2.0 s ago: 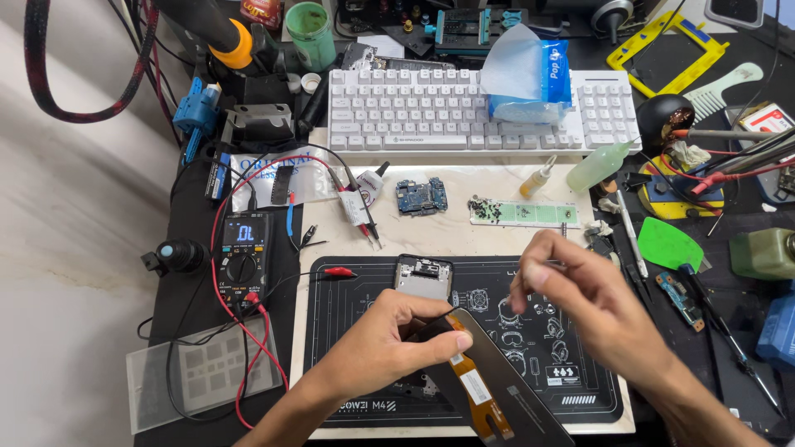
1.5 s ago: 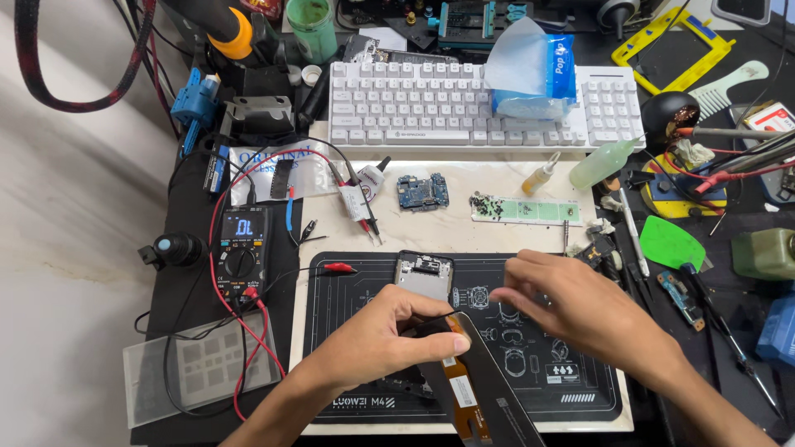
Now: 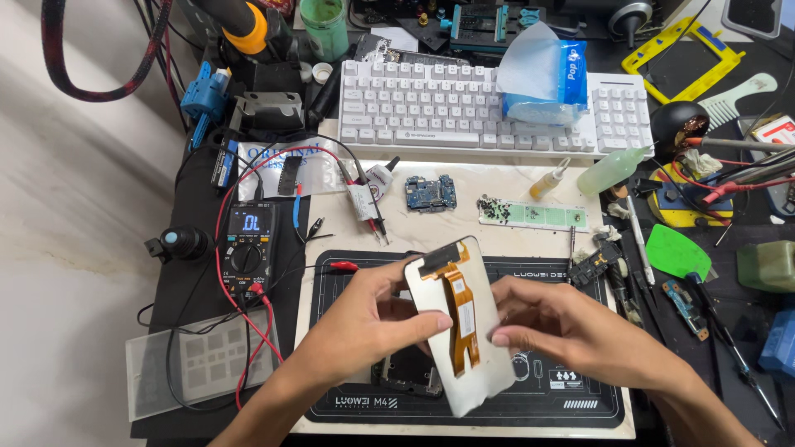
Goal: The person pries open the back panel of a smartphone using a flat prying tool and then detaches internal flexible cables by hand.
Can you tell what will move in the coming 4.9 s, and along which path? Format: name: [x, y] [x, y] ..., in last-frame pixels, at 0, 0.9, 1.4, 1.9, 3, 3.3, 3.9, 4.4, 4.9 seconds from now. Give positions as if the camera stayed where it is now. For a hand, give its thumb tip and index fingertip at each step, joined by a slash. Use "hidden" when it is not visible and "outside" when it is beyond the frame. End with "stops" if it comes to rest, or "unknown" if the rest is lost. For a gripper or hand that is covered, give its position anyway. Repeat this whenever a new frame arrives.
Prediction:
phone display panel with orange flex cable: [461, 325] [476, 362] [439, 377] [425, 380] [434, 392] [438, 393] [431, 400] [424, 396] [444, 325]
left hand: [444, 320]/[457, 289] [464, 357]/[478, 336] [452, 360]/[468, 350] [437, 365]/[468, 354] [461, 370]/[468, 359] [463, 366]/[483, 349] [460, 378]/[486, 355] [452, 380]/[475, 371] [414, 305]/[440, 287]
right hand: [495, 341]/[473, 324] [499, 336]/[494, 309] [513, 333]/[500, 312] [491, 335]/[484, 339] [488, 339]/[507, 320] [495, 325]/[512, 314] [574, 271]/[580, 301] [511, 334]/[503, 310] [527, 283]/[516, 283]

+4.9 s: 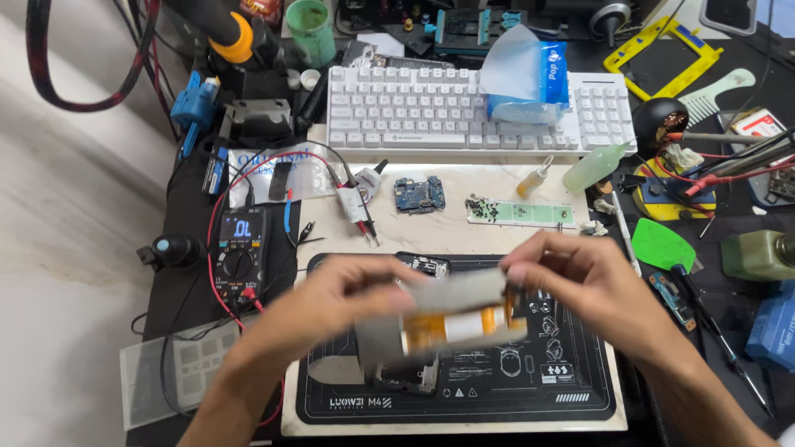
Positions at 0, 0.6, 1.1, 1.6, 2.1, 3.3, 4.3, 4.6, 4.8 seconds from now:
phone display panel with orange flex cable: [437, 320] [405, 251] [394, 246] [398, 248] [400, 256] [403, 251] [411, 258] stops
left hand: [407, 301]/[433, 282] [418, 264]/[394, 213] [407, 261]/[386, 210] [411, 268]/[389, 207] [422, 275]/[398, 232] [420, 272]/[395, 212] [431, 280]/[408, 228] stops
right hand: [518, 276]/[508, 277] [465, 310]/[463, 321] [497, 288]/[497, 303] [486, 304]/[480, 278] [474, 317]/[470, 308] [520, 313]/[529, 316] [482, 325]/[480, 314] [483, 329]/[483, 323] [487, 332]/[487, 323]

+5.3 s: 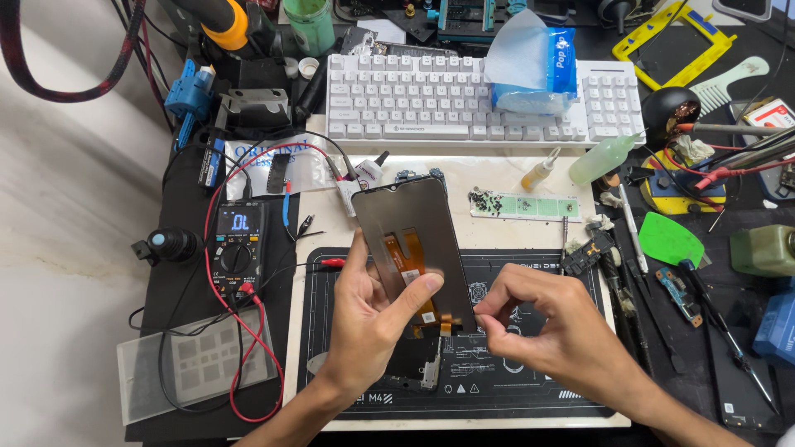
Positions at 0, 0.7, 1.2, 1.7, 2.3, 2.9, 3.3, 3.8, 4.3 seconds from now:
phone display panel with orange flex cable: [415, 258] [417, 266] [403, 256] [405, 257] [409, 265] [412, 263] [406, 259] [405, 255] [396, 249]
left hand: [434, 279]/[413, 233] [439, 281]/[417, 245] [420, 271]/[396, 224] [426, 279]/[403, 233] [432, 288]/[405, 248] [427, 276]/[401, 231] [423, 272]/[399, 224] [419, 269]/[396, 221] [415, 267]/[389, 223]
right hand: [484, 329]/[493, 323] [478, 319]/[496, 311] [554, 298]/[553, 309] [500, 312]/[488, 292] [485, 319]/[497, 311] [493, 325]/[504, 319] [503, 323]/[514, 317] [509, 305]/[500, 282] [500, 320]/[487, 302]

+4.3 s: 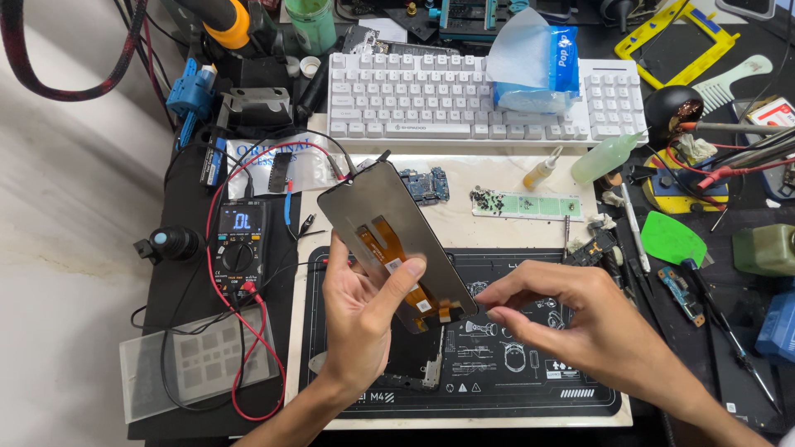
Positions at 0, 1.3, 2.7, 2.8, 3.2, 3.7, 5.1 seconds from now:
phone display panel with orange flex cable: [397, 247] [409, 269] [384, 258] [386, 260] [396, 280] [403, 266] [407, 261]
left hand: [416, 266]/[391, 221] [432, 285]/[396, 245] [406, 271]/[367, 229] [410, 273]/[373, 233] [426, 299]/[383, 264] [429, 286]/[398, 243] [429, 286]/[402, 235]
right hand: [502, 319]/[489, 301] [482, 319]/[502, 306] [496, 312]/[490, 299] [494, 315]/[488, 304] [487, 320]/[503, 317] [496, 324]/[514, 308] [489, 334]/[493, 327]

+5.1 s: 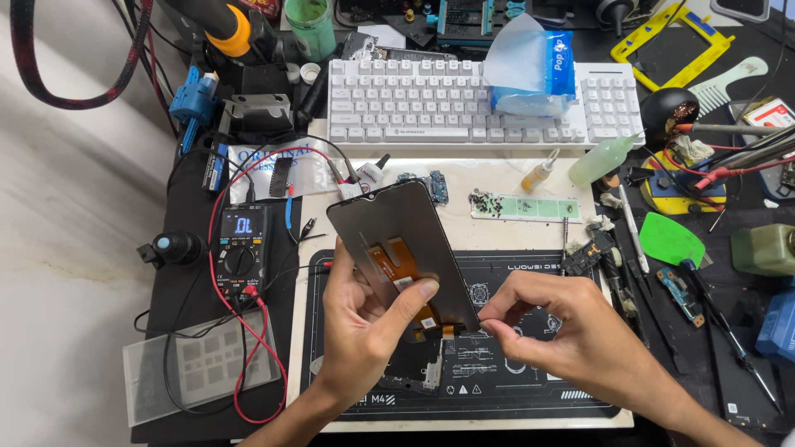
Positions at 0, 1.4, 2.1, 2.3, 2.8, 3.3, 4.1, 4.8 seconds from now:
phone display panel with orange flex cable: [405, 262] [402, 266] [404, 266] [419, 273] [428, 279] [431, 278] [443, 304] [445, 295]
left hand: [426, 286]/[400, 236] [418, 279]/[387, 240] [419, 283]/[397, 234] [434, 293]/[414, 236] [445, 303]/[427, 252] [449, 299]/[429, 255] [454, 310]/[446, 296] [455, 304]/[437, 293]
right hand: [488, 333]/[491, 326] [490, 325]/[511, 318] [496, 301]/[498, 278] [503, 309]/[499, 291] [498, 317]/[496, 303] [492, 314]/[498, 303] [536, 284]/[524, 279] [527, 293]/[525, 269]

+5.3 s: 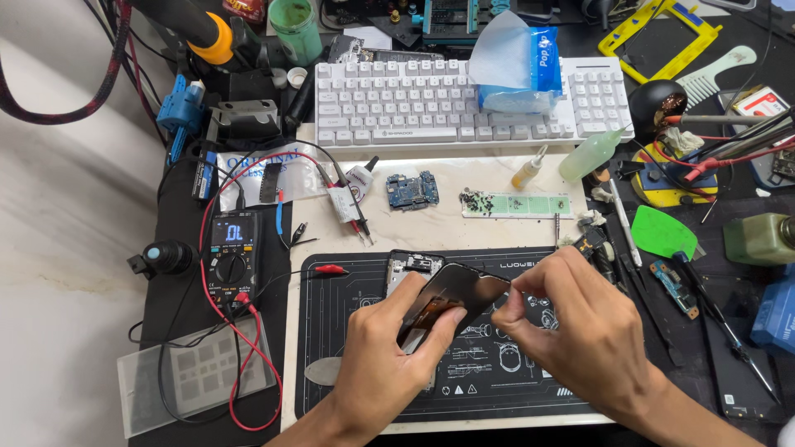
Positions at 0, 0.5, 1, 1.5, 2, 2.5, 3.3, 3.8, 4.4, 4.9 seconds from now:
phone display panel with orange flex cable: [445, 305] [446, 336] [441, 351] [432, 377] [425, 371] [428, 337] [433, 345] [431, 369] [431, 361] [437, 350]
left hand: [458, 315]/[440, 304] [461, 330]/[463, 311] [463, 350]/[467, 330] [475, 352]/[481, 337] [462, 345]/[472, 334] [460, 343]/[461, 330] [472, 332]/[471, 322] [467, 330]/[464, 325] [463, 321]/[459, 317] [472, 332]/[470, 320]
right hand: [506, 292]/[529, 287] [534, 319]/[538, 320] [520, 337]/[524, 336] [498, 336]/[499, 338] [539, 316]/[531, 326] [496, 342]/[488, 319] [477, 324]/[500, 316] [520, 310]/[540, 308] [497, 320]/[489, 313] [487, 333]/[502, 326]

